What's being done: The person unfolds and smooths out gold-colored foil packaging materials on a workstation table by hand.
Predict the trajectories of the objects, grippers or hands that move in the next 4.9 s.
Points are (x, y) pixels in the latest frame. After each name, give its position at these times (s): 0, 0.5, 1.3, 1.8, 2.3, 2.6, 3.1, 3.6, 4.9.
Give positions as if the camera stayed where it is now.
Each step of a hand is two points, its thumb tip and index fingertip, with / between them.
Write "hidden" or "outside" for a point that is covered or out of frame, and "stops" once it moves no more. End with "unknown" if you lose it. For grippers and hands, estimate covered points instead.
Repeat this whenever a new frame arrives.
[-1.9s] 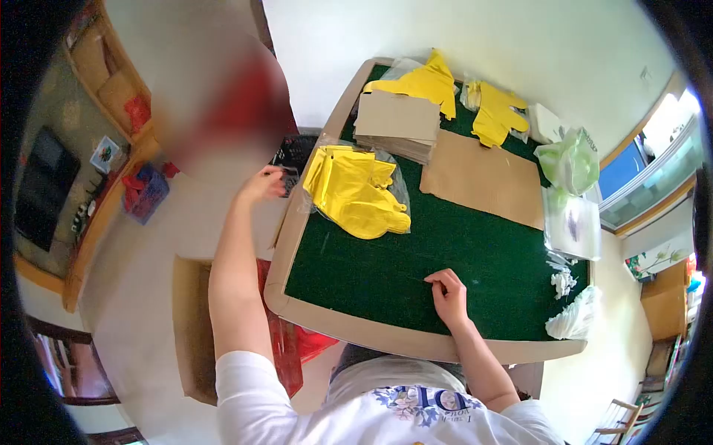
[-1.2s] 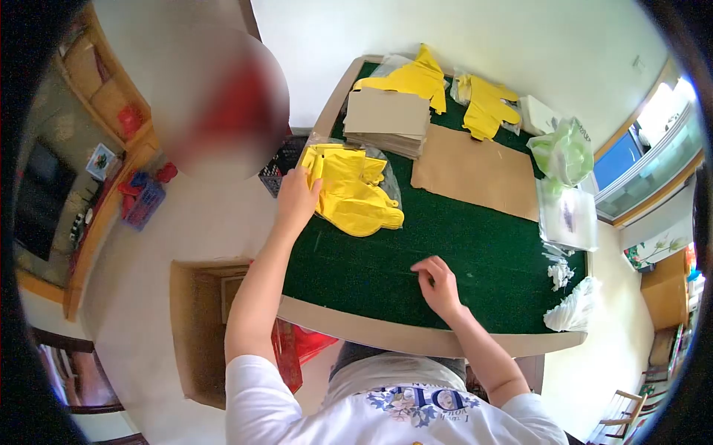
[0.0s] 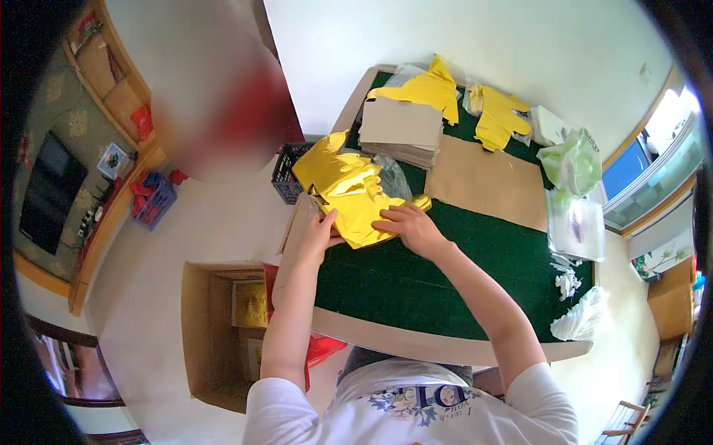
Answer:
stack of gold foil letter A balloons: (352, 195) (360, 202) (368, 236) (346, 249) (350, 183) (354, 197) (358, 200) (360, 208) (371, 204)
left hand: (336, 210)/(334, 207) (372, 213)/(338, 187) (314, 233)/(321, 229) (305, 222)/(307, 204) (365, 234)/(363, 205) (373, 242)/(377, 222) (371, 249)/(372, 231) (360, 259)/(367, 238) (398, 247)/(392, 218)
right hand: (398, 230)/(377, 224) (390, 248)/(383, 241) (423, 229)/(427, 229) (443, 239)/(443, 241) (414, 204)/(413, 201) (424, 204)/(423, 203) (425, 214)/(430, 220) (430, 218)/(435, 221) (449, 32)/(443, 27)

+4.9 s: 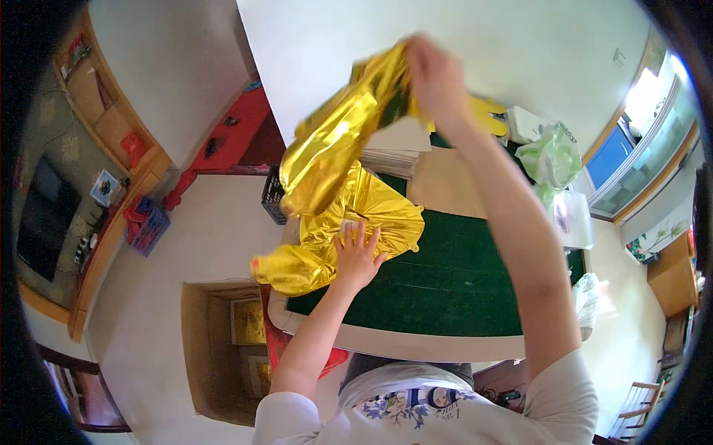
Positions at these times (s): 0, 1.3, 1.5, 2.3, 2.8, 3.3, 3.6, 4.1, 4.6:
stack of gold foil letter A balloons: (356, 217) (341, 231) (341, 231) (341, 231) (341, 231) (341, 231) (341, 231) (347, 219) (345, 221)
gold foil letter A balloon: (340, 133) (476, 256) (476, 252) (484, 230) stops
left hand: (384, 254)/(376, 227) (446, 293)/(454, 268) (455, 302)/(462, 279) (466, 255)/(466, 234) (459, 242)/(457, 222) (464, 259)/(466, 237) (439, 234)/(436, 209) (365, 267)/(367, 244) (444, 252)/(446, 233)
right hand: (407, 50)/(403, 45) (505, 274)/(510, 264) (525, 268)/(534, 267) (511, 249)/(519, 235) (511, 249)/(518, 237) (514, 249)/(518, 238) (515, 249)/(519, 238) (510, 240)/(510, 226) (491, 190)/(488, 182)

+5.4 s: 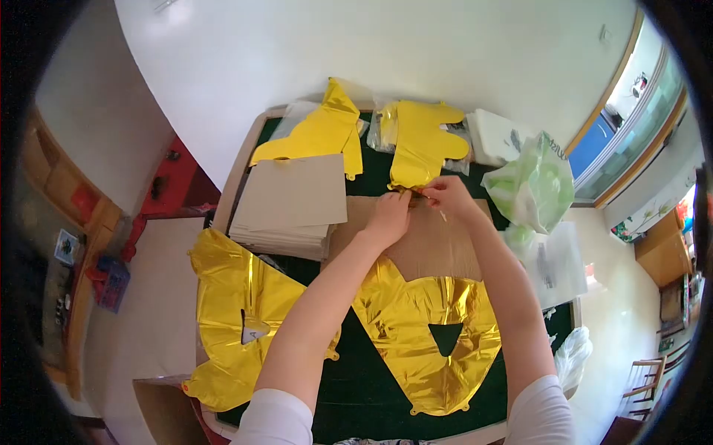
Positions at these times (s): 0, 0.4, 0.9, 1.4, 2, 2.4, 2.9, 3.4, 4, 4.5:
gold foil letter F balloon: (422, 141) (438, 100) (515, 84) (409, 288) (447, 322) (444, 326) (444, 339) (443, 336) (434, 336) (439, 333)
left hand: (406, 218)/(407, 195) (427, 210)/(423, 192) (426, 224)/(425, 206) (398, 347)/(398, 350) (392, 351)/(387, 327) (413, 364)/(418, 342) (405, 385)/(415, 362) (420, 397)/(434, 382) (427, 407)/(442, 391) (425, 372)/(431, 346)
right hand: (422, 191)/(426, 194) (473, 81)/(482, 84) (547, 100)/(549, 105) (459, 371)/(463, 367) (438, 409)/(444, 404) (487, 367)/(489, 354) (474, 382)/(477, 369) (484, 366)/(489, 351) stops

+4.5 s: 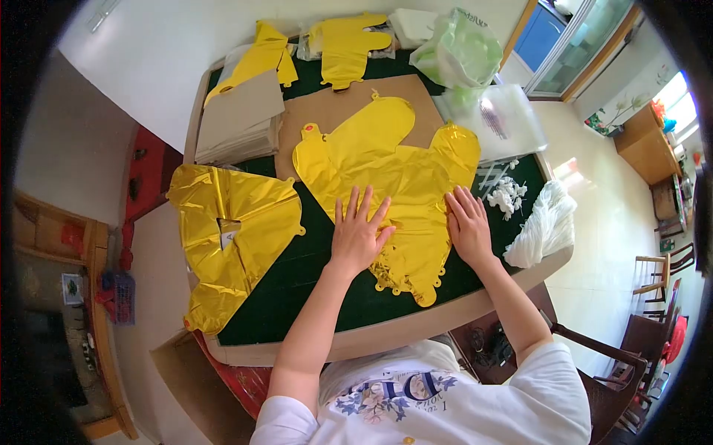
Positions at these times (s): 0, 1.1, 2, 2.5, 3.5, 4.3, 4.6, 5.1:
gold foil letter F balloon: (396, 189) (393, 191) (386, 129) (407, 160) (406, 169) (400, 182) (392, 184) (395, 188)
left hand: (391, 228)/(388, 198) (362, 233)/(353, 206) (402, 276)/(406, 246) (394, 258)/(387, 228) unknown
right hand: (452, 214)/(451, 194) (444, 229)/(448, 203) (445, 168)/(436, 154) (454, 198)/(462, 172) (423, 244)/(417, 223) (457, 225)/(451, 207) (450, 227)/(444, 209) (449, 228)/(443, 209)

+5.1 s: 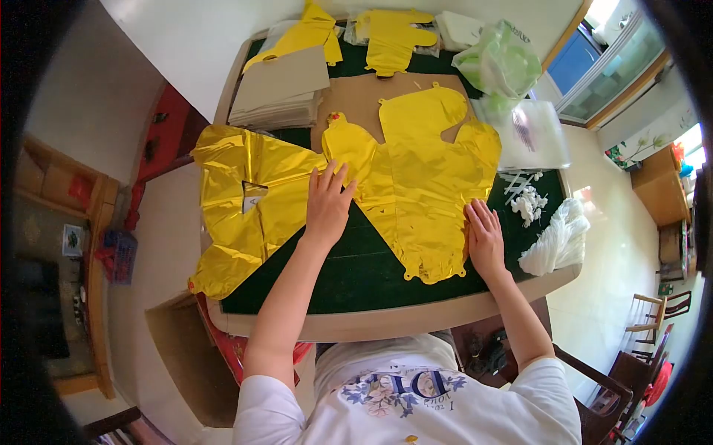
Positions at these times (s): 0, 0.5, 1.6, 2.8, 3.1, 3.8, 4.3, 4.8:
left hand: (344, 193)/(351, 183) (345, 198)/(351, 183) (380, 223)/(373, 196) (418, 229)/(418, 205) (416, 228)/(415, 208) (414, 229)/(416, 206) (312, 122)/(307, 99) (269, 112)/(267, 101)
right hand: (473, 225)/(470, 206) (467, 226)/(464, 207) (471, 215)/(473, 194) (484, 210)/(486, 188) (476, 212)/(475, 194) (481, 211)/(480, 194) (417, 139)/(412, 117) (325, 72)/(321, 64)

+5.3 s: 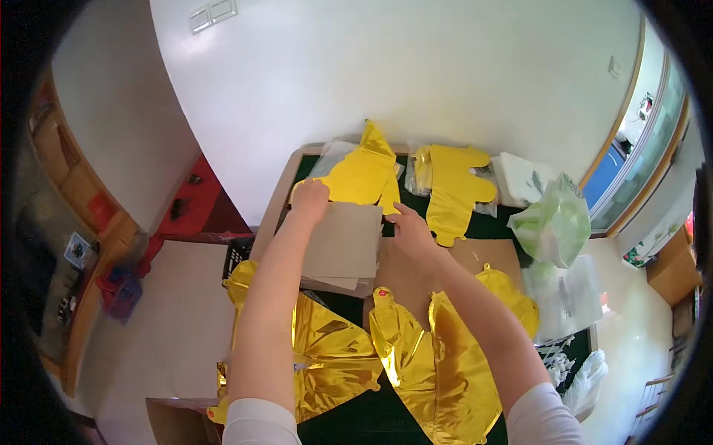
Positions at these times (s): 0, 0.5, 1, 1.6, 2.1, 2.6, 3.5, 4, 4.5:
angular gold foil letter balloon: (363, 172) (369, 169) (361, 152) (372, 163) (394, 157) (391, 155) (385, 171) (449, 130) (508, 158)
angular gold foil letter balloon: hidden hidden hidden hidden hidden hidden (356, 157) (325, 146) (373, 177)
left hand: (320, 191)/(318, 192) (345, 150)/(340, 148) (325, 145)/(331, 145) (365, 181)/(364, 180) (368, 188)/(367, 169) (394, 177)/(387, 174) (381, 172)/(369, 173) (310, 138)/(304, 142) (438, 240)/(431, 187)
right hand: (398, 228)/(388, 218) (398, 219)/(396, 214) (388, 178)/(391, 181) (380, 187)/(380, 148) (415, 157)/(417, 164) (396, 168)/(399, 169) (390, 175)/(399, 175) (498, 129)/(499, 128) (570, 162)/(565, 156)

